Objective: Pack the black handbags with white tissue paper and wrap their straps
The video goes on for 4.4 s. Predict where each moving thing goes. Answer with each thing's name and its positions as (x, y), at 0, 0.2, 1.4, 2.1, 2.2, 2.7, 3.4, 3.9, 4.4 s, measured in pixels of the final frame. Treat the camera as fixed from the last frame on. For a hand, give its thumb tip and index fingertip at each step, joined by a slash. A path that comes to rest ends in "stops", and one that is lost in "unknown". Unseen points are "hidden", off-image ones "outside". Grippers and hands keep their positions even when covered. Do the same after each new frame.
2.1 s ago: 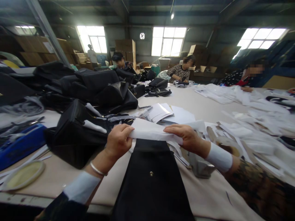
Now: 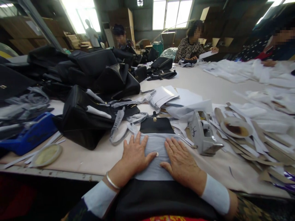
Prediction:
left hand: (157, 155)/(149, 137) (158, 156)/(159, 141) (169, 175)/(170, 148) (167, 175)/(170, 150) (167, 174)/(170, 150) (168, 174)/(171, 150) (169, 172)/(171, 149) (170, 172)/(172, 149) (149, 167)/(148, 140)
right hand: (160, 162)/(165, 144) (159, 163)/(164, 144) (165, 127)/(163, 121) (157, 130)/(152, 124) (156, 129)/(154, 125) (160, 127)/(160, 124) (166, 131)/(161, 126) (154, 154)/(150, 139) (158, 160)/(161, 139)

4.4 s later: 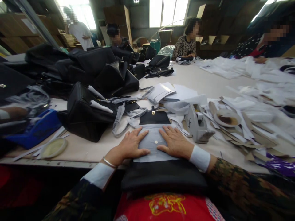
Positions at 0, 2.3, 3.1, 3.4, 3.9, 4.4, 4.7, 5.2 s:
small white paper roll: hidden hidden (237, 119) (136, 126) (147, 127) stops

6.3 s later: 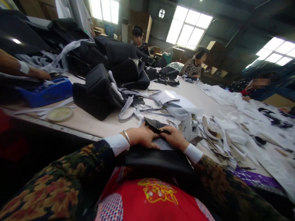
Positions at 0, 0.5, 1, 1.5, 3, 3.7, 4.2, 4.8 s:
black handbag with gold clasp: (158, 150) (157, 148) (154, 149) stops
white tissue paper sheet: (160, 142) (153, 139) (152, 140) (150, 140) (148, 141) (147, 141) (147, 142) (146, 143)
left hand: (159, 149)/(162, 137) (144, 135)/(138, 129) (146, 138)/(143, 138) (146, 139)/(144, 138) (145, 137)/(144, 135) (145, 141)/(143, 133) (145, 143)/(143, 133) (145, 140)/(143, 133)
right hand: (161, 133)/(158, 130) (159, 134)/(156, 133) (159, 134)/(156, 132) (158, 135)/(156, 134) (156, 137)/(153, 137) (156, 139)/(154, 139) (157, 138)/(154, 138) (159, 138)/(153, 136)

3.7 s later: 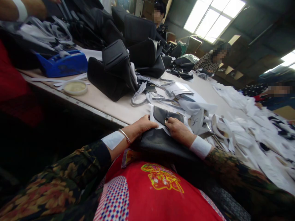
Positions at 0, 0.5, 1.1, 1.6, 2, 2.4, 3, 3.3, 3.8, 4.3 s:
black handbag with gold clasp: (165, 134) (165, 134) (166, 135) (168, 135) (166, 135) (166, 135) (166, 135) (167, 135) (171, 119) (165, 126)
white tissue paper sheet: (162, 126) (162, 127) (163, 127) (166, 126) (165, 126) (168, 127) (169, 127) (175, 126) (211, 126) (211, 126)
left hand: (158, 127)/(155, 120) (157, 128)/(155, 120) (160, 125)/(156, 119) (160, 123)/(158, 120) (157, 128)/(155, 119) (160, 131)/(171, 131) (158, 133)/(167, 137) (159, 132)/(168, 135) unknown
right hand: (168, 127)/(165, 127) (169, 126)/(166, 126) (171, 127)/(165, 124) (172, 122)/(168, 121) (170, 123)/(167, 125) (171, 122)/(170, 126) (170, 124)/(169, 127) stops

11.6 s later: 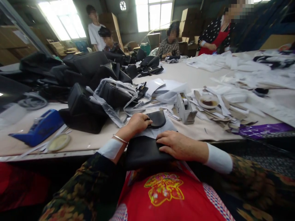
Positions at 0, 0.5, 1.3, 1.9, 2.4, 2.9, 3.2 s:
black handbag with gold clasp: (150, 141) (151, 142) (152, 136) (149, 122) (152, 140) stops
left hand: (152, 122)/(150, 124) (152, 123)/(149, 125) (149, 130)/(151, 132) unknown
right hand: (159, 149)/(156, 147) (151, 148)/(151, 138) (151, 149)/(156, 144) (152, 129)/(149, 127) (153, 131)/(147, 129) (149, 128)/(148, 129) (149, 126)/(151, 128)

